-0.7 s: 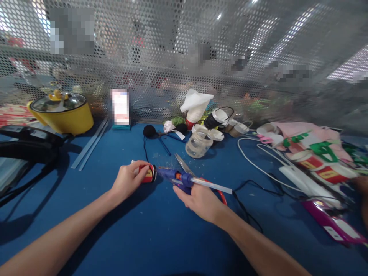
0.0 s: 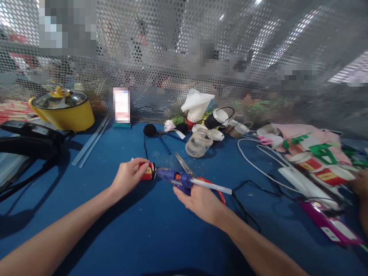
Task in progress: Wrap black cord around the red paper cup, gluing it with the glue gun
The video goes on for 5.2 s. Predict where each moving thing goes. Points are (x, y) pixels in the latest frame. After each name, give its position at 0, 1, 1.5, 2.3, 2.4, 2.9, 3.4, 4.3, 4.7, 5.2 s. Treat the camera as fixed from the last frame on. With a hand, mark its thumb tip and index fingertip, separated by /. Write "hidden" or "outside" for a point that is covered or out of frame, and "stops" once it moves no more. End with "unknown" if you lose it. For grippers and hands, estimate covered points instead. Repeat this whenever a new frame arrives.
blue glue gun: (178, 178) (178, 178) (177, 174) (176, 170) (175, 169) (176, 171) (176, 172) (177, 178) (176, 181) (177, 177)
right hand: (175, 187)/(176, 191) (176, 186)/(173, 186) (175, 182)/(176, 189) (174, 178)/(176, 185) (173, 178)/(176, 184) (174, 179)/(175, 185) (173, 181)/(175, 186) (174, 187)/(176, 191) stops

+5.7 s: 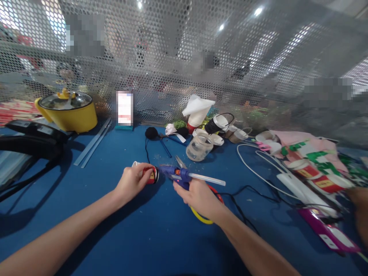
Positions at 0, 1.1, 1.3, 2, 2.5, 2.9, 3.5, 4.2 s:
red paper cup: (150, 176) (148, 174) (148, 174) (147, 168) (149, 170) (153, 174) (153, 179) (153, 178)
blue glue gun: (178, 174) (178, 181) (179, 179) (211, 136) (214, 137) stops
black cord: (147, 153) (147, 153) (147, 153) (147, 153) (147, 153) (160, 153) (167, 160) (163, 159)
left hand: (150, 170)/(153, 168) (149, 166)/(151, 166) (149, 166)/(150, 166) (147, 163)/(149, 162) (151, 169)/(154, 166) (154, 176)/(159, 173) (157, 172)/(160, 171) (155, 176)/(160, 174)
right hand: (175, 182)/(177, 189) (176, 190)/(175, 193) (176, 191)/(177, 194) (208, 135)/(206, 145) (183, 146)/(176, 157) (156, 160)/(156, 161) (163, 152)/(163, 157) (159, 157)/(160, 163)

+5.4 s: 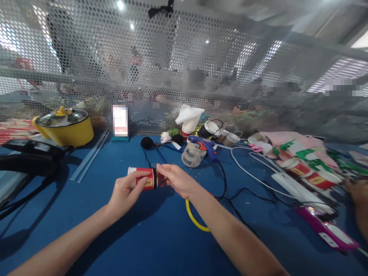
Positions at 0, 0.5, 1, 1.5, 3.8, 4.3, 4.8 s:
blue glue gun: (205, 145) (205, 145) (205, 145) (205, 145) (169, 182) (170, 184) (171, 188)
black cord: (153, 168) (149, 163) (143, 161) stops
left hand: (145, 178)/(149, 174) (139, 167)/(141, 159) (149, 179)/(153, 174) (147, 174)/(148, 176) (142, 172)/(144, 174) stops
right hand: (156, 165)/(156, 176) (152, 176)/(158, 181) (155, 166)/(144, 165) (226, 137)/(220, 133) (168, 189)/(168, 194) (168, 192)/(168, 194) (169, 193)/(168, 193)

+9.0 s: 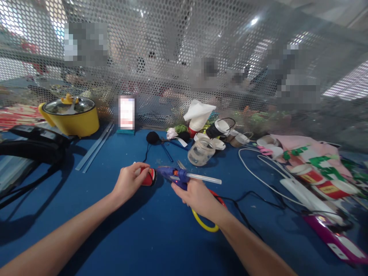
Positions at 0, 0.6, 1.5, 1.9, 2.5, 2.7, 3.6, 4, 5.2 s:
red paper cup: (147, 177) (147, 177) (147, 177) (147, 177) (148, 178) (147, 177) (148, 178) (147, 177) (151, 162)
blue glue gun: (176, 175) (178, 182) (176, 175) (175, 172) (178, 178) (178, 181) (176, 172) (178, 177) (212, 140)
left hand: (148, 169)/(149, 169) (148, 167)/(149, 168) (148, 169)/(150, 169) (148, 169)/(150, 169) (148, 169)/(150, 169) (148, 168)/(150, 169) (149, 170)/(150, 170) (148, 169)/(150, 169) (154, 158)/(156, 157)
right hand: (173, 183)/(176, 189) (175, 190)/(176, 195) (173, 183)/(174, 188) (172, 181)/(173, 185) (175, 187)/(177, 192) (176, 191)/(176, 195) (173, 181)/(175, 185) (175, 187)/(177, 190) (215, 136)/(214, 149)

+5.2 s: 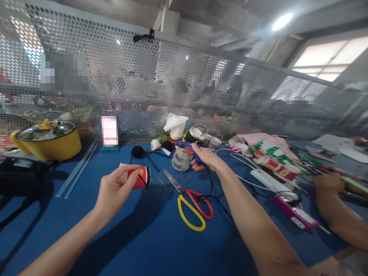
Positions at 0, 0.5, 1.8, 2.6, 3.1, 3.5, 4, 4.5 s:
red paper cup: (137, 176) (146, 189) (145, 191) (142, 190) (141, 185) (141, 187) (143, 200) (141, 200)
black cord: (132, 160) (143, 172) (155, 174) (148, 173) (146, 172) (146, 169) (138, 176) (138, 176)
left hand: (138, 172)/(141, 170) (149, 199)/(156, 193) (147, 189)/(150, 186) (143, 182)/(145, 180) (144, 186)/(146, 181) (145, 181)/(146, 172) (149, 199)/(152, 192) (145, 194)/(146, 193)
right hand: (191, 145)/(193, 156) (143, 167)/(137, 187) (151, 164)/(153, 170) (144, 175)/(145, 182) (155, 174)/(155, 184) (152, 192)/(159, 196) (158, 181)/(145, 181) (200, 144)/(202, 150)

